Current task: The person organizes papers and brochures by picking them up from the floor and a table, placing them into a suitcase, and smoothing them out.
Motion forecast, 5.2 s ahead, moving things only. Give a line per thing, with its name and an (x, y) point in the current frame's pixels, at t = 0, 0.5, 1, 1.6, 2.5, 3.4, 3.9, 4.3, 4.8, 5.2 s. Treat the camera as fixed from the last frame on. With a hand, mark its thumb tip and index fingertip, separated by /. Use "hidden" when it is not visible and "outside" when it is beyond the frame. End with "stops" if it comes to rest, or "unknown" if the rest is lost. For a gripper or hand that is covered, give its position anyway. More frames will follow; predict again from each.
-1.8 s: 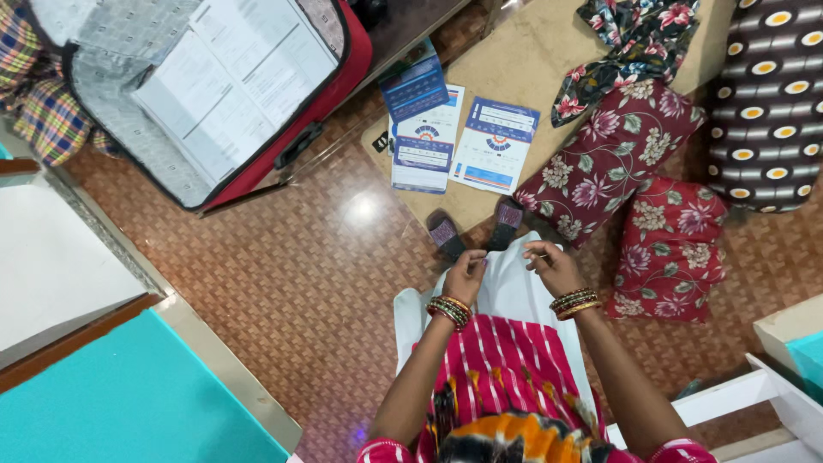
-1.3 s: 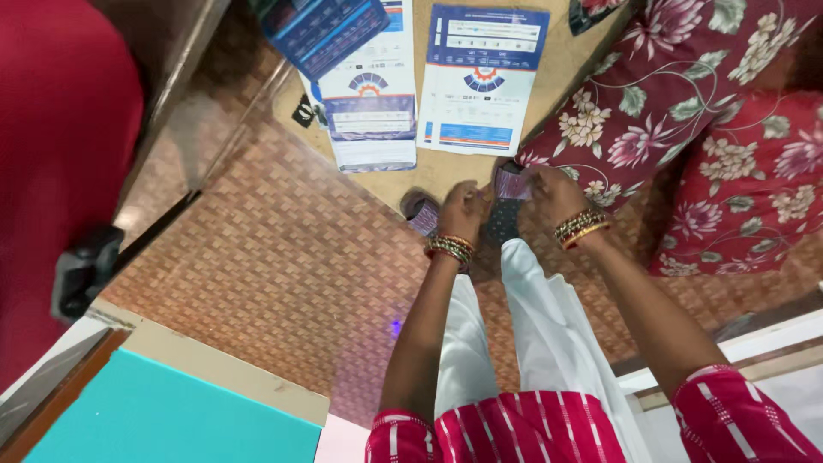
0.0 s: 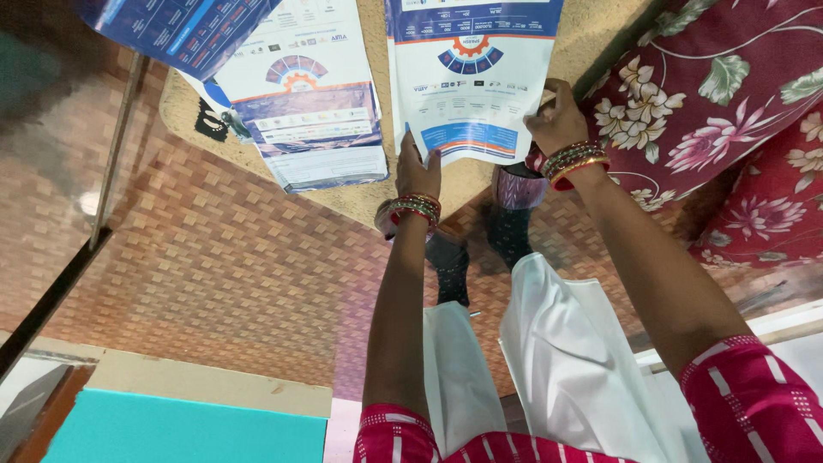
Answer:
blue and white brochure: (472, 51) (471, 88) (478, 217) outside hidden hidden hidden hidden hidden hidden
left hand: (437, 154)/(409, 131) (437, 172)/(431, 167) (426, 210)/(420, 198) (439, 413)/(438, 376) unknown
right hand: (532, 119)/(549, 88) (541, 147)/(533, 131) (549, 217)/(537, 205) (706, 391)/(697, 354) unknown

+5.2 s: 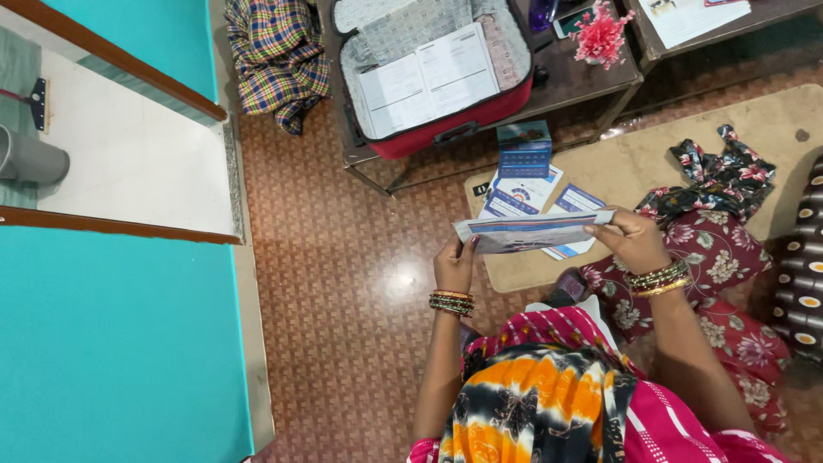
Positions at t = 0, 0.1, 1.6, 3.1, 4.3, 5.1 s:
blue and white brochure: (532, 233) (491, 251) (464, 148) (458, 80) (459, 81) (456, 34)
left hand: (477, 240)/(476, 234) (434, 251)/(434, 242) (427, 179)/(427, 173) (446, 126)/(437, 124) (462, 129)/(445, 123) (442, 112)/(440, 108)
right hand: (590, 231)/(587, 221) (540, 253)/(541, 238) (502, 143)/(503, 137) (496, 101)/(500, 98) (494, 108)/(505, 91) (465, 91)/(468, 83)

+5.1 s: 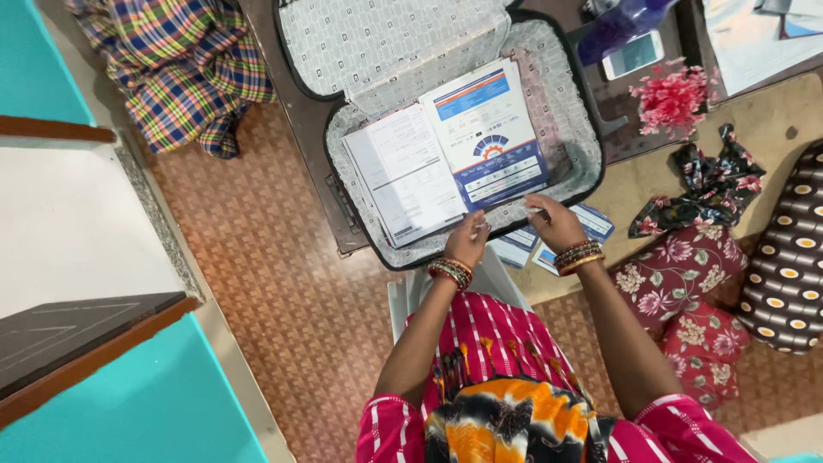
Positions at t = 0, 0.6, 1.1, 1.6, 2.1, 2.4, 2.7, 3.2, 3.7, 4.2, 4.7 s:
left hand: (489, 229)/(481, 212) (491, 357)/(494, 350) (521, 459)/(527, 451) outside outside outside outside (654, 426)/(658, 420) (642, 379)/(645, 374) (581, 311)/(576, 301) (541, 278)/(536, 262)
right hand: (529, 215)/(530, 196) (617, 370)/(610, 353) (623, 429)/(616, 411) outside outside outside outside (732, 459)/(726, 441) (700, 398)/(696, 381) (620, 335)/(618, 321) (581, 288)/(579, 278)

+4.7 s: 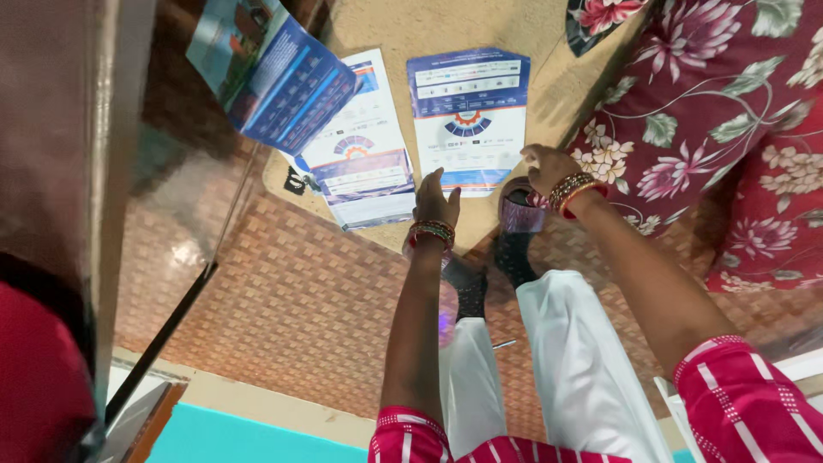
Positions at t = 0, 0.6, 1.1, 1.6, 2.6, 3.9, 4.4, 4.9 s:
thin stack of blue and white brochures: (468, 125) (460, 103) (481, 166) (470, 446) hidden hidden hidden hidden
left hand: (458, 192)/(440, 169) (447, 170)/(408, 147) (461, 218)/(437, 203) (420, 321)/(406, 294) unknown
right hand: (531, 170)/(525, 153) (507, 144)/(519, 109) (502, 204)/(504, 191) (536, 370)/(524, 333) unknown

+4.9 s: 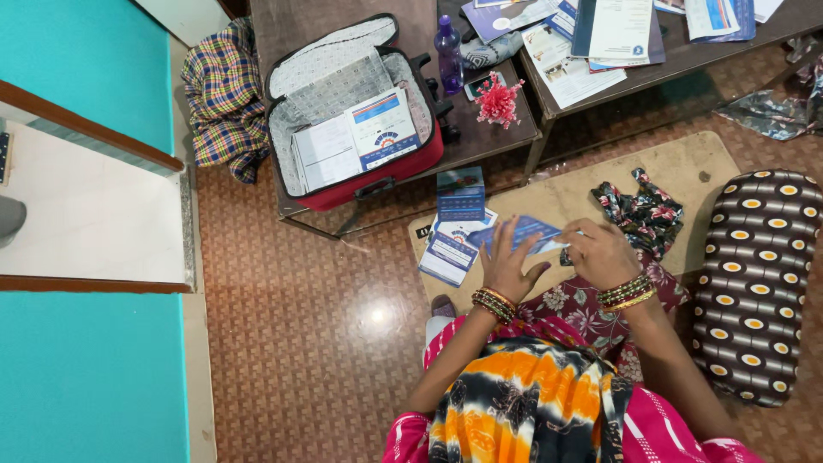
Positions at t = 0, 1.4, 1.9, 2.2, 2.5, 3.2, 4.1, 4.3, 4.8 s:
thin stack of blue and white brochures: (525, 237) (547, 227) (509, 220) (473, 242) (439, 243) (320, 276) (321, 173) (335, 163) (340, 176)
left hand: (543, 265)/(533, 233) (505, 251)/(507, 245) (459, 241)/(465, 234) (421, 254)/(425, 246) (387, 265)/(393, 255) (278, 305)/(282, 296) (309, 240)/(312, 234) (312, 224)/(317, 222) (318, 218)/(321, 214)
right hand: (572, 245)/(561, 240) (590, 236)/(622, 187) (578, 253)/(574, 241) (550, 274)/(540, 255) (514, 273)/(507, 259) (354, 262)/(358, 253) (350, 171)/(351, 165) (368, 168)/(369, 161) (368, 183)/(370, 174)

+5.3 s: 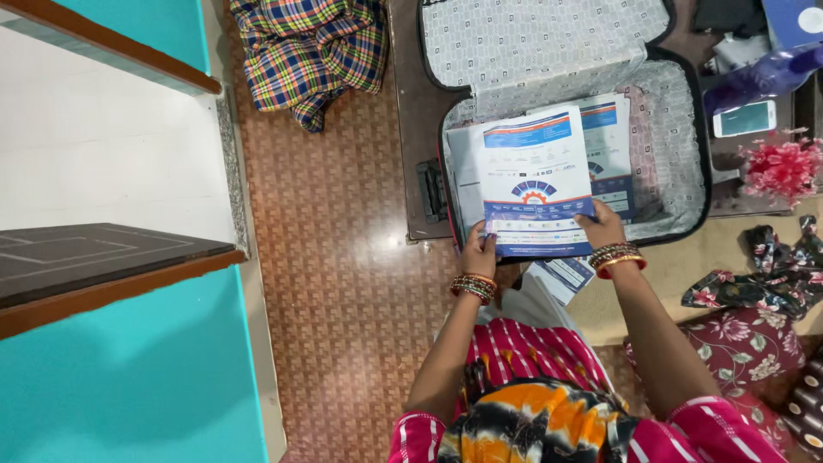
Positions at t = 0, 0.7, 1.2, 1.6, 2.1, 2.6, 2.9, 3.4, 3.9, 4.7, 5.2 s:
thin stack of blue and white brochures: (536, 183) (505, 154) (491, 150) (495, 150) (497, 147) (497, 142) (497, 145) (508, 159) stops
left hand: (495, 234)/(487, 222) (505, 231)/(480, 221) (509, 229)/(486, 213) (513, 238)/(489, 221) (519, 242)/(497, 226) (501, 227)/(464, 212) (502, 230)/(464, 218) (515, 232)/(480, 218) (497, 282)/(492, 269) (555, 395)/(555, 379) outside
right hand: (577, 217)/(580, 203) (553, 207)/(552, 198) (536, 211)/(541, 202) (548, 210)/(547, 195) (548, 208)/(548, 185) (539, 215)/(539, 191) (539, 215)/(539, 192) (528, 215)/(531, 197) (570, 269)/(561, 253) (679, 403)/(668, 380) outside

